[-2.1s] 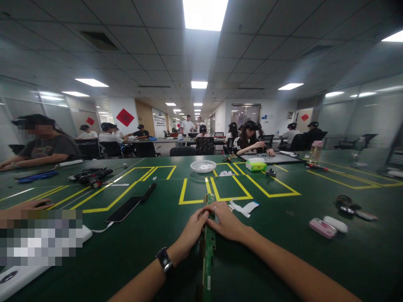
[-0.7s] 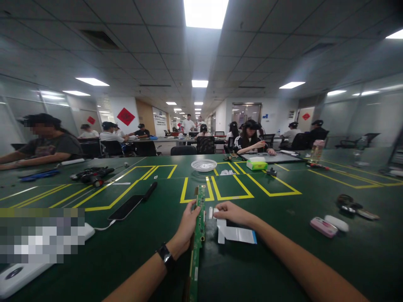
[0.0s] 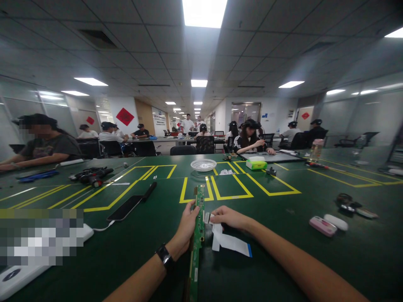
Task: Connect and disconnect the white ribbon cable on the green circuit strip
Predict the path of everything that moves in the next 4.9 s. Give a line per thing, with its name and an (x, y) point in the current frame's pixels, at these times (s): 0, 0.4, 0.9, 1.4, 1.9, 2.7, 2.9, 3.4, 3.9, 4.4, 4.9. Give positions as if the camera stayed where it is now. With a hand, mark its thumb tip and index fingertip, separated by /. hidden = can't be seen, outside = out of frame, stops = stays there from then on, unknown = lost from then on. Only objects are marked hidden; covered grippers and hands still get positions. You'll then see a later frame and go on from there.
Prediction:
green circuit strip: (198, 232) (198, 232) (198, 231) (198, 233) (200, 233) (214, 231) (237, 226) (239, 226) (238, 224) (234, 225) (232, 228)
white ribbon cable: (226, 240) (227, 239) (227, 238) (229, 238) (229, 239) (233, 226) (249, 213) (257, 208) (253, 205) stops
left hand: (202, 205)/(200, 202) (202, 205)/(199, 201) (203, 205)/(201, 201) (205, 207)/(202, 202) (206, 209)/(203, 203) (202, 210)/(199, 202) (204, 213)/(203, 204) (207, 216)/(208, 206) (210, 221)/(210, 208) stops
right hand: (209, 221)/(215, 226) (210, 221)/(216, 225) (210, 220)/(215, 224) (210, 222)/(214, 226) (209, 222)/(215, 227) (220, 210)/(220, 213) (234, 200)/(234, 202) (230, 203)/(227, 200) (228, 204)/(224, 197) (225, 204)/(223, 196) (222, 209)/(219, 201)

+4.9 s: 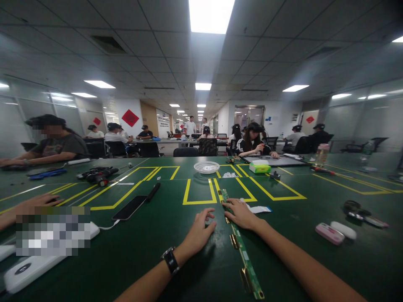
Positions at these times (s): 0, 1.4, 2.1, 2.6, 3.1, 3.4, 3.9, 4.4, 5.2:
green circuit strip: (236, 232) (219, 240) (214, 232) (208, 233) (206, 234) (207, 234) (205, 234) (201, 232) (201, 234)
white ribbon cable: (257, 209) (257, 209) (257, 209) (253, 201) (246, 203) (246, 205) (231, 235) (230, 244) (229, 243)
left hand: (214, 223)/(215, 211) (214, 220)/(213, 211) (212, 212)/(208, 206) (209, 213)/(209, 207) (208, 213)/(209, 206) (209, 214)/(209, 206) (210, 212)/(208, 205) (205, 211)/(205, 204) (205, 212)/(206, 205)
right hand: (225, 212)/(222, 204) (218, 215)/(219, 218) (225, 207)/(217, 204) (235, 207)/(233, 205) (242, 206)/(236, 202) (235, 207)/(232, 201) (221, 211)/(223, 216) (213, 223)/(216, 228) (212, 221)/(217, 229)

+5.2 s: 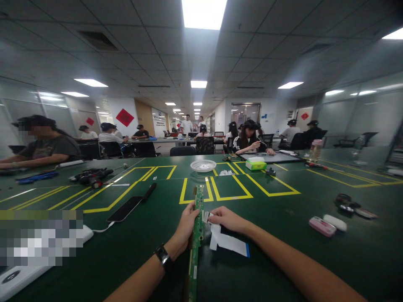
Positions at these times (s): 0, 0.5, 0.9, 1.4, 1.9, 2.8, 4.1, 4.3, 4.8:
green circuit strip: (197, 232) (198, 234) (206, 235) (228, 230) (228, 229) (223, 233) (224, 238) (222, 237) (204, 234)
white ribbon cable: (224, 240) (228, 238) (228, 232) (252, 209) (253, 211) (247, 208) (247, 208) (247, 208) (250, 205)
left hand: (201, 210)/(201, 203) (206, 211)/(205, 203) (204, 212)/(205, 205) (204, 217)/(204, 205) (208, 220)/(205, 205) (210, 221)/(210, 206) (212, 223)/(210, 207) (214, 222)/(209, 203) (207, 214)/(203, 202)
right hand: (208, 219)/(213, 226) (209, 221)/(212, 226) (213, 216)/(213, 219) (229, 204)/(224, 200) (226, 207)/(220, 201) (218, 213)/(214, 207) (216, 215)/(213, 214) (212, 214)/(208, 211) (227, 210)/(221, 203)

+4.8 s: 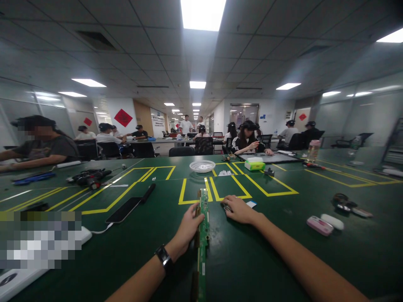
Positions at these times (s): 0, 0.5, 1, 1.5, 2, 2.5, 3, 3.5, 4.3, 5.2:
white ribbon cable: (249, 205) (237, 210) (237, 221) (231, 239) (225, 241) (226, 241) (227, 240) (227, 240) (227, 241) (225, 236)
right hand: (226, 210)/(220, 203) (234, 208)/(230, 205) (228, 211)/(226, 207) (210, 218)/(214, 221) (208, 214)/(210, 218) stops

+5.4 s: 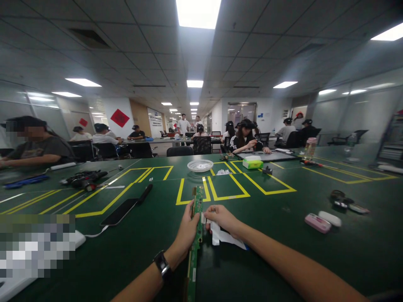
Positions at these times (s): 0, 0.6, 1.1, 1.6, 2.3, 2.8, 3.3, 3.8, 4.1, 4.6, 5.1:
green circuit strip: (196, 235) (195, 235) (199, 237) (207, 241) (207, 242) (204, 241) (192, 235) (192, 237) (192, 232) stops
white ribbon cable: (222, 237) (221, 237) (226, 235) (250, 210) (231, 229) (238, 217) (219, 240) (220, 237) (224, 230) (222, 232) (219, 240)
left hand: (201, 212)/(195, 200) (202, 212)/(198, 199) (202, 216)/(201, 203) (202, 219)/(202, 207) (207, 228)/(208, 215) (201, 225)/(204, 207) (197, 214)/(192, 203) (202, 212)/(201, 205) (197, 205)/(192, 197) unknown
right hand: (203, 214)/(206, 216) (203, 213)/(207, 215) (205, 217)/(208, 217) (226, 203)/(227, 205) (215, 214)/(213, 213) (211, 219)/(207, 219) (209, 209)/(214, 217) (207, 208)/(210, 214) (207, 208)/(209, 215) (206, 211)/(208, 216) (204, 214)/(206, 218)

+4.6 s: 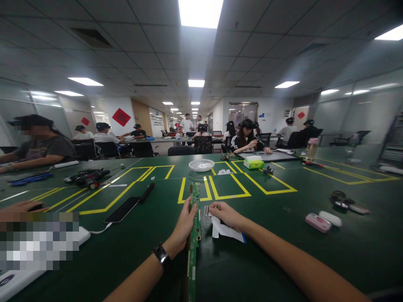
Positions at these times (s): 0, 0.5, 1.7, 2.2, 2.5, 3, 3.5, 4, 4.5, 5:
green circuit strip: (194, 230) (194, 229) (195, 231) (196, 233) (196, 234) (196, 236) (205, 237) (212, 234) (212, 236) (219, 224)
white ribbon cable: (224, 230) (220, 238) (220, 242) (224, 238) (222, 237) (224, 241) (225, 231) (229, 227) (229, 228) (239, 215)
right hand: (208, 210)/(210, 214) (206, 212)/(208, 216) (206, 216)/(207, 219) (205, 217)/(207, 221) (204, 217)/(206, 221) (205, 218)/(208, 224) (213, 214)/(213, 217) (218, 209)/(219, 210) (217, 210)/(215, 206) (229, 203)/(225, 200)

